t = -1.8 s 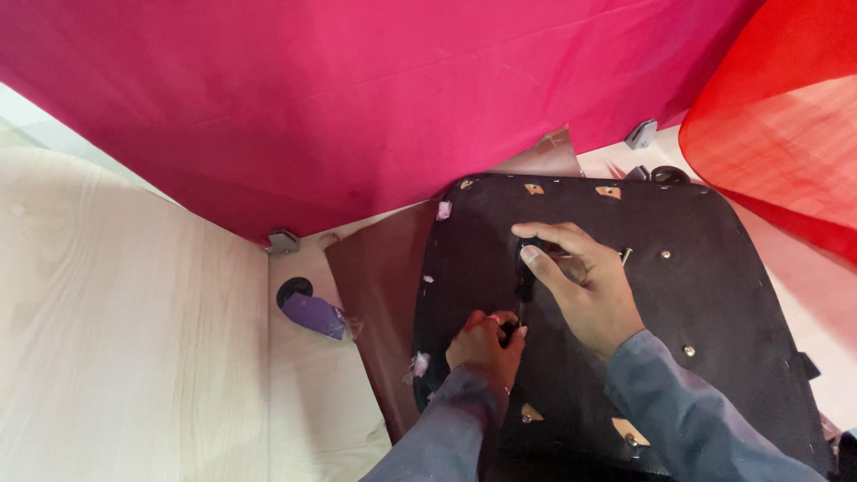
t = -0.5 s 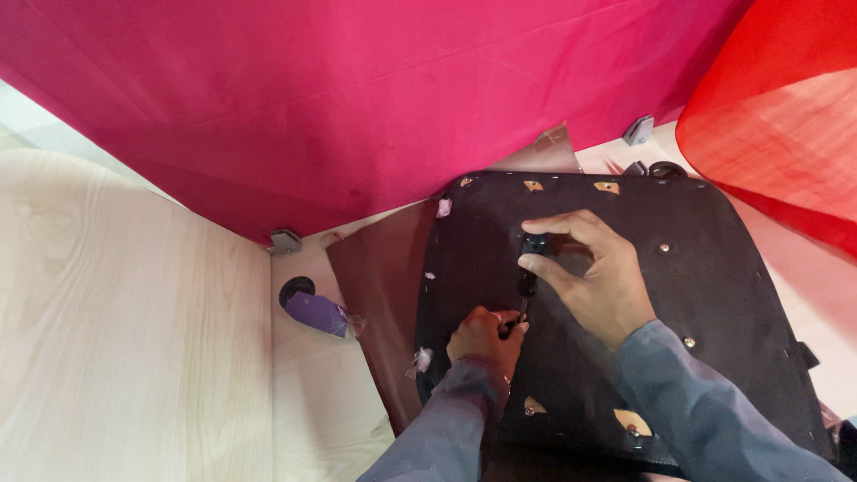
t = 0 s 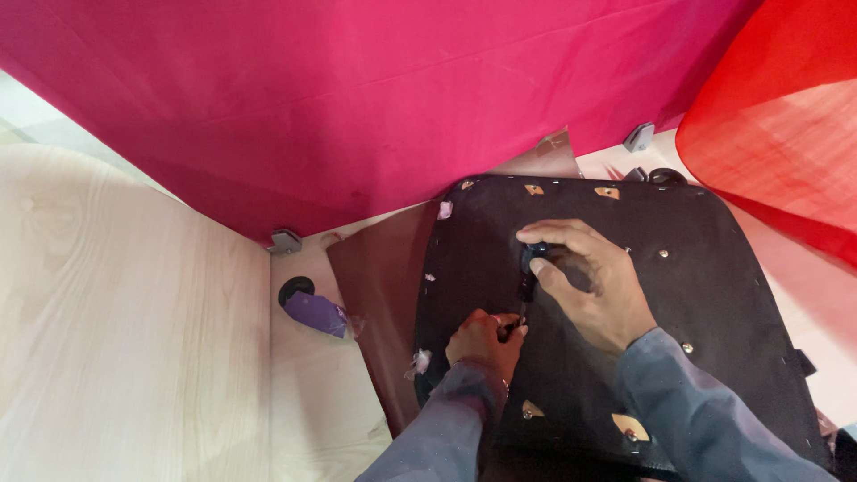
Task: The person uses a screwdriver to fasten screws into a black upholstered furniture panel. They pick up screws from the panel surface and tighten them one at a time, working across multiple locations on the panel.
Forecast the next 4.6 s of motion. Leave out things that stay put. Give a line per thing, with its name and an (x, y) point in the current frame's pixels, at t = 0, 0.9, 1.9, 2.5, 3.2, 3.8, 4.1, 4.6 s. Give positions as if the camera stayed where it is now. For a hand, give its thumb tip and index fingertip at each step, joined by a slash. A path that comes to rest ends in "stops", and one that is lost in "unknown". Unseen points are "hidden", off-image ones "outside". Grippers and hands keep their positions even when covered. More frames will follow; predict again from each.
black-handled screwdriver: (528, 280) (527, 277) (546, 287) (523, 275) (529, 280) (521, 282) (526, 282) (535, 288)
left hand: (524, 327)/(516, 320) (524, 327)/(518, 319) (522, 327)/(519, 318) (522, 328)/(518, 317) (521, 328)/(519, 318) (533, 338)/(516, 319) (532, 339)/(516, 320) (573, 318)/(522, 270)
right hand: (535, 267)/(522, 236) (538, 259)/(525, 230) (538, 253)/(523, 240) (535, 251)/(514, 230) (529, 261)/(528, 235) (526, 269)/(512, 240) (536, 260)/(520, 236) (548, 267)/(543, 244)

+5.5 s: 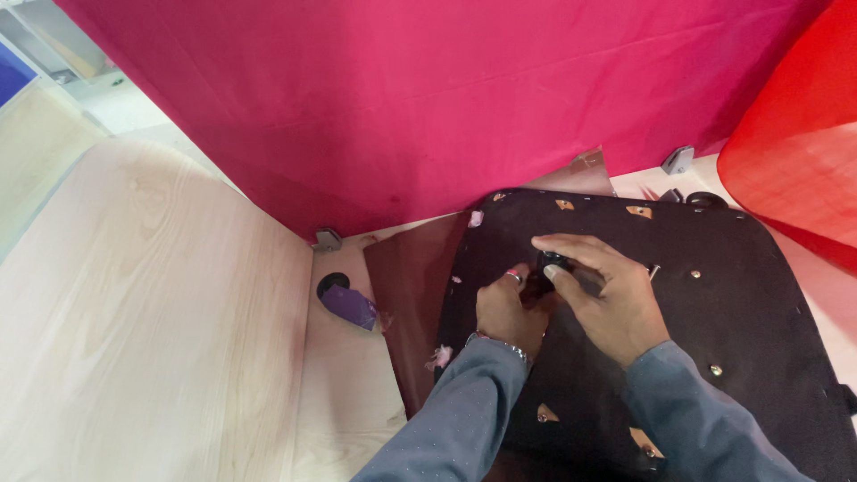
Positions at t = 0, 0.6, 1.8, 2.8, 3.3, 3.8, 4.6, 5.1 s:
left hand: (557, 295)/(546, 273) (569, 283)/(535, 249) (568, 267)/(538, 240) (570, 277)/(549, 235) (560, 389)/(530, 317) (543, 371)/(530, 319) (545, 380)/(532, 329) (543, 378)/(532, 330)
right hand: (548, 276)/(537, 242) (552, 265)/(545, 227) (546, 261)/(551, 236) (547, 260)/(551, 236) (544, 279)/(541, 244) (565, 256)/(557, 228) (548, 260)/(546, 224) (536, 264)/(532, 233)

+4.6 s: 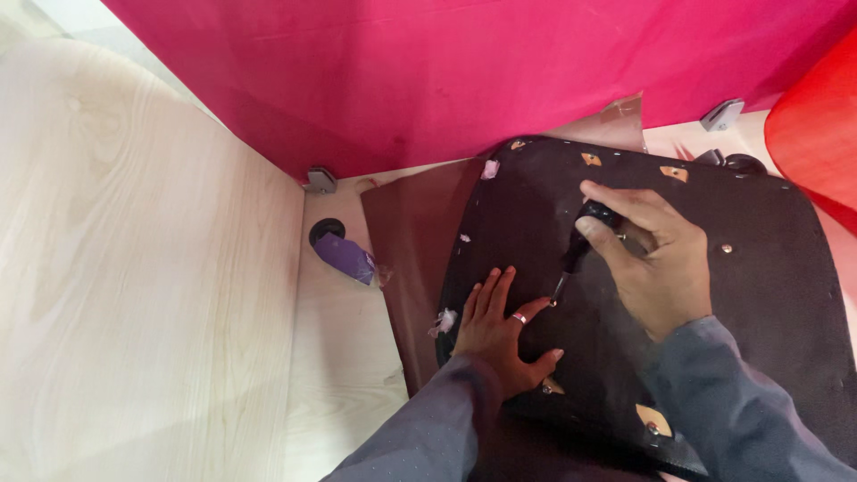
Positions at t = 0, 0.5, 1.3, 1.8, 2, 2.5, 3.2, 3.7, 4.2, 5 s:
right hand: (582, 229)/(587, 186) (568, 233)/(568, 197) (569, 235)/(567, 203) (586, 232)/(577, 198) (580, 231)/(582, 200) (580, 234)/(573, 200) (574, 234)/(569, 201) (572, 236)/(563, 198) (574, 240)/(563, 199) (567, 240)/(568, 199)

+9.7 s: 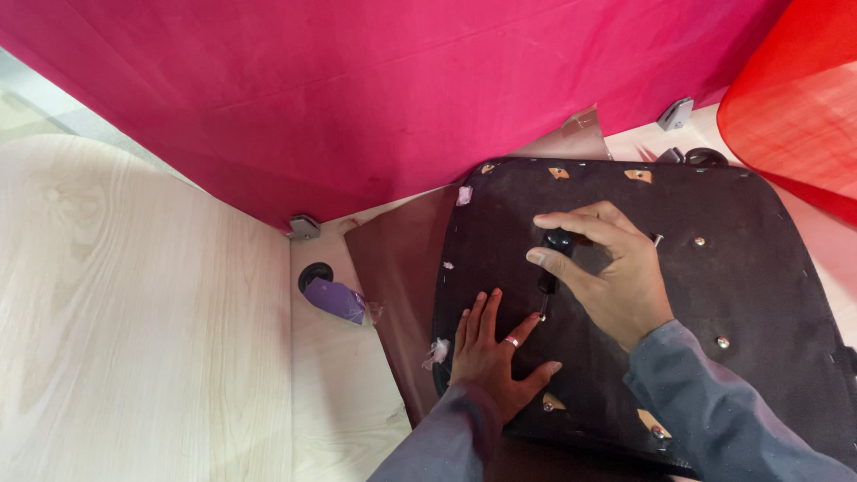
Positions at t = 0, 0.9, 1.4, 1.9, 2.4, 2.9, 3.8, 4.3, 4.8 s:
black-handled screwdriver: (550, 270) (545, 259) (541, 263) (551, 259) (547, 262) (545, 263) (572, 279) stops
silver screw: (542, 317) (547, 313) (549, 316) (545, 316) (546, 313) (546, 312) (552, 335) (556, 339) (563, 340)
right hand: (538, 259)/(539, 221) (552, 237)/(536, 208) (546, 241)/(528, 216) (551, 240)/(544, 204) (542, 247)/(539, 215) (538, 246)/(537, 214) (584, 266)/(585, 236) (601, 267)/(592, 231) (594, 272)/(582, 237)

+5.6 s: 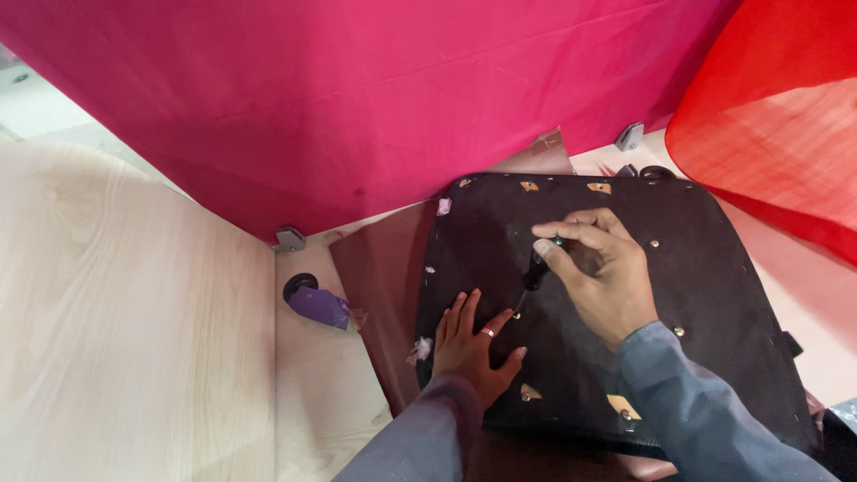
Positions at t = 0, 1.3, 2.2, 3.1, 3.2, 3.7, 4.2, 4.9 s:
black-handled screwdriver: (538, 270) (415, 229) (388, 242) (531, 244) (553, 250) (580, 260) (546, 262) (519, 266)
left hand: (519, 353)/(509, 310) (506, 338)/(495, 325) (397, 297)/(382, 288) (486, 292)/(485, 288) (502, 302)/(508, 292) (534, 355)/(493, 294) (535, 356)/(507, 300) (534, 358)/(508, 301)
right hand: (542, 250)/(538, 229) (497, 319)/(490, 308) (504, 296)/(498, 292) (567, 247)/(587, 204) (575, 243)/(607, 196) (583, 254)/(622, 200) (545, 262)/(569, 211) (534, 264)/(536, 218)

